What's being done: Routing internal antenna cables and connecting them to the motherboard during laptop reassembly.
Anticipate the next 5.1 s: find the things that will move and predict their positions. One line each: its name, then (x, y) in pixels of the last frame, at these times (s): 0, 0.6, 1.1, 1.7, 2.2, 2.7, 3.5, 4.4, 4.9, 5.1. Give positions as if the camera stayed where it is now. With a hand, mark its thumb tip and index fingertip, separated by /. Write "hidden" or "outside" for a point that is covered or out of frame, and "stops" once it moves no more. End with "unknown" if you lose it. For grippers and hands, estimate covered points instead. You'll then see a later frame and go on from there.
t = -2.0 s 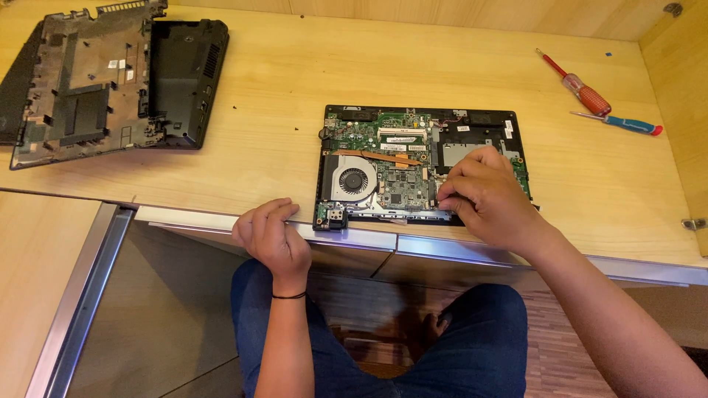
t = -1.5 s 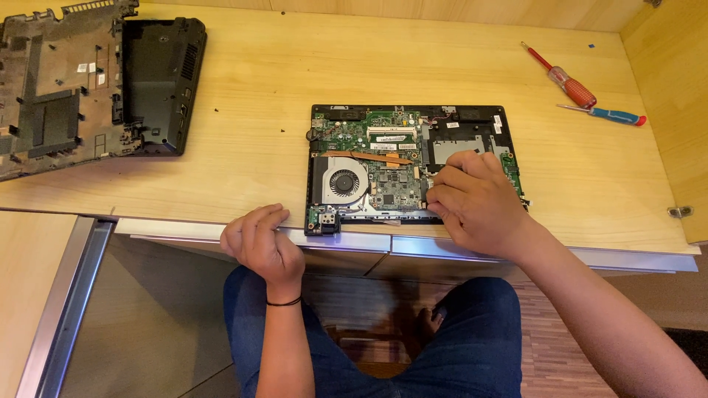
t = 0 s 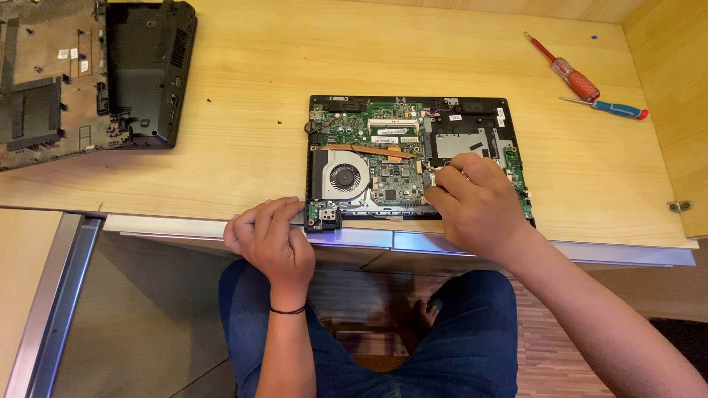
thin black cable with white connector: hidden hidden (445, 214) (477, 240) (459, 277) (484, 186) (433, 200) stops
left hand: (282, 221)/(305, 208) (281, 221)/(307, 207) (287, 233)/(310, 217) (444, 282)/(448, 277) (445, 282)/(446, 281) (298, 223)/(312, 212) (305, 216)/(316, 203) stops
right hand: (437, 191)/(430, 194) (434, 193)/(434, 195) (442, 215)/(438, 213) (464, 282)/(460, 279) (455, 287)/(458, 283) (515, 151)/(509, 162) (438, 199)/(434, 197) stops

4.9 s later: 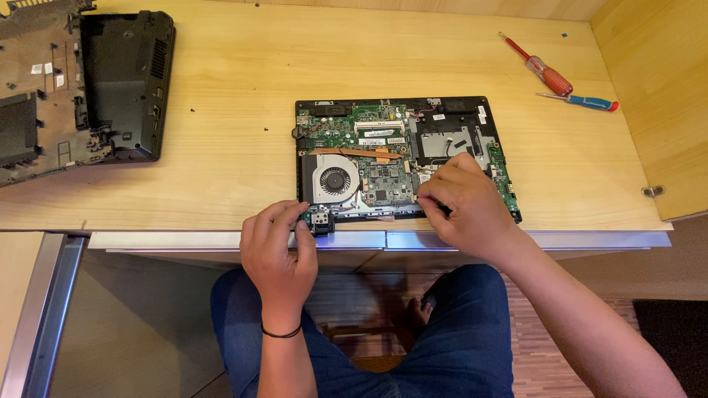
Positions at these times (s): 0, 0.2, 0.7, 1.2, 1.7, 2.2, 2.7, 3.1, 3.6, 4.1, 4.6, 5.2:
thin black cable with white connector: (418, 198) (418, 198) (418, 199) (416, 199) (417, 200) (418, 201) (417, 200) (416, 199) (415, 198) (435, 196) (463, 199) (469, 200)
left hand: (298, 220)/(308, 205) (298, 219)/(308, 204) (299, 218)/(309, 204) (291, 224)/(303, 206) (293, 227)/(302, 209) (291, 227)/(300, 209) (293, 228)/(301, 209) (296, 227)/(302, 210) (295, 226)/(302, 211) (296, 227)/(303, 212) (289, 210)/(299, 207) (284, 215)/(301, 204)
right hand: (422, 198)/(417, 199) (424, 196)/(419, 198) (422, 197)/(421, 198) (419, 196)/(416, 200) (420, 198)/(417, 199) (427, 199)/(427, 206) (421, 194)/(420, 205) (428, 195)/(422, 204) (420, 197)/(419, 199) (426, 220)/(425, 203) (424, 228)/(429, 201) (426, 228)/(435, 196)

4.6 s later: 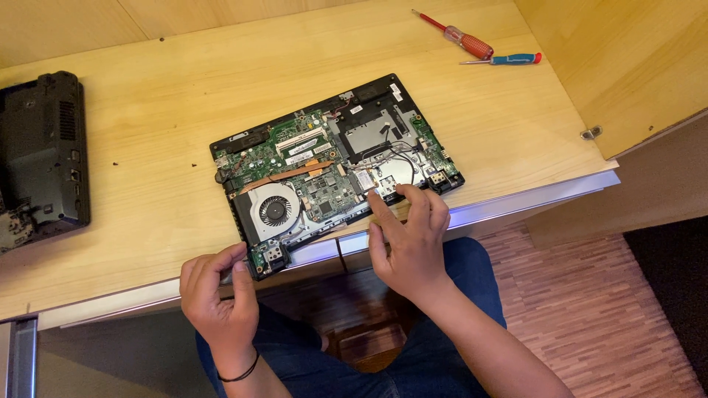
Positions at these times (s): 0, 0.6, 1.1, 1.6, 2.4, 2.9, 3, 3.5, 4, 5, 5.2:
thin black cable with white connector: (400, 184) (408, 182) (413, 180) (416, 178) (413, 180) (387, 190) (383, 191) (375, 184) (370, 189) (379, 192) (381, 193)
left hand: (235, 259)/(246, 251) (237, 262)/(250, 245) (238, 264)/(252, 248) (262, 276)/(253, 257) (257, 271)/(254, 257) (254, 274)/(256, 256) (252, 276)/(254, 256) (248, 279)/(253, 253) (244, 279)/(252, 253) stops
right hand: (376, 223)/(369, 197) (379, 222)/(373, 190) (381, 215)/(374, 187) (381, 212)/(377, 186) (381, 210)/(375, 190) (402, 209)/(370, 196) (400, 206)/(367, 196) (388, 194)/(359, 192) (379, 190)/(367, 184) (392, 198)/(379, 195) (393, 199)/(383, 193)

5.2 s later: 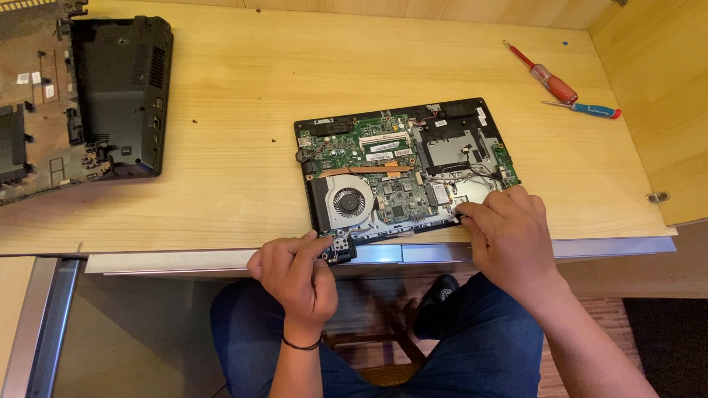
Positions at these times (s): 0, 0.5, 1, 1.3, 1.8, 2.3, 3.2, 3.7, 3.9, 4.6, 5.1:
thin black cable with white connector: (459, 209) (448, 208) (443, 204) (441, 205) (442, 204) (438, 209) stops
right hand: (470, 218)/(462, 209) (451, 206)/(451, 209) (447, 201)/(446, 208) (447, 202)/(446, 209) (444, 203)/(446, 204) (441, 203)/(440, 205) (443, 205)/(441, 209) (438, 207)/(438, 212) (436, 208)/(435, 210) (439, 209)/(446, 217) (438, 208)/(442, 213)

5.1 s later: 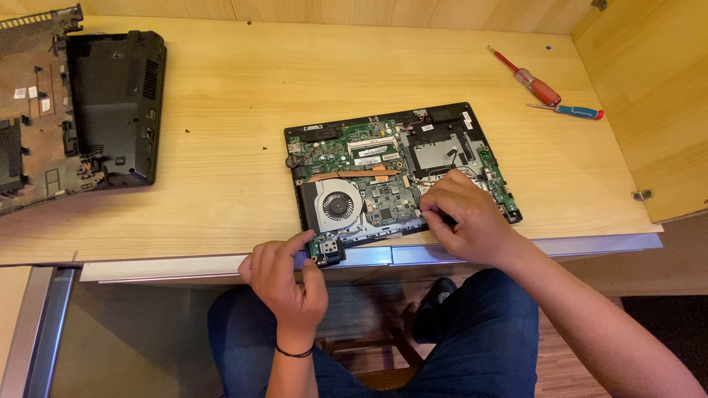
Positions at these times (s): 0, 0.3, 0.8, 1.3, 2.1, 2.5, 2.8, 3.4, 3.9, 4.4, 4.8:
thin black cable with white connector: (420, 212) (421, 214) (424, 214) (423, 213) (421, 213) (422, 213) (421, 213) (422, 213) (421, 212) (472, 179) (452, 221)
left hand: (303, 262)/(315, 238) (301, 262)/(313, 239) (302, 263)/(314, 238) (303, 261)/(315, 239) (303, 262)/(315, 237) (303, 261)/(315, 238) (303, 261)/(314, 236) (303, 261)/(315, 238) (305, 262)/(316, 237) (299, 257)/(311, 235) (280, 220)/(280, 213)
right hand: (423, 209)/(428, 214) (422, 211)/(427, 217) (426, 214)/(426, 216) (427, 210)/(431, 217) (427, 211)/(423, 212) (426, 210)/(427, 213) (427, 210)/(425, 213) (428, 213)/(430, 215) (431, 209)/(429, 214) (489, 157)/(481, 158) (448, 223)/(448, 218)

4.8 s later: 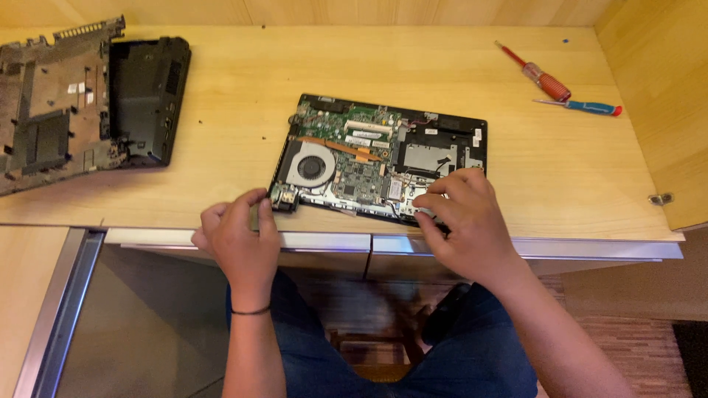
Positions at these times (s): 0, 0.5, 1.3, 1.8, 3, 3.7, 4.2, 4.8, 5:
open laptop with exposed motherboard: (384, 161) (389, 162) (385, 165) (385, 165) (409, 157) (400, 166) (378, 170) (365, 164) (365, 164)
thin black cable with white connector: (420, 209) (406, 203) (423, 209) (500, 240) (515, 216) (543, 215) (406, 198) (398, 203) (397, 203)
left hand: (263, 201)/(262, 194) (290, 243)/(289, 228) (288, 247)/(287, 230) (287, 244)/(286, 233) (394, 223)/(412, 198) (389, 225)/(406, 199) (395, 221)/(393, 206) (385, 216)/(381, 205) (384, 216)/(382, 204)
right hand: (418, 212)/(415, 206) (410, 207)/(411, 202) (421, 210)/(424, 211) (527, 250)/(527, 248) (525, 225)/(523, 220) (549, 218)/(553, 214) (408, 195)/(407, 195) (401, 203)/(399, 203) (402, 200)/(398, 202)

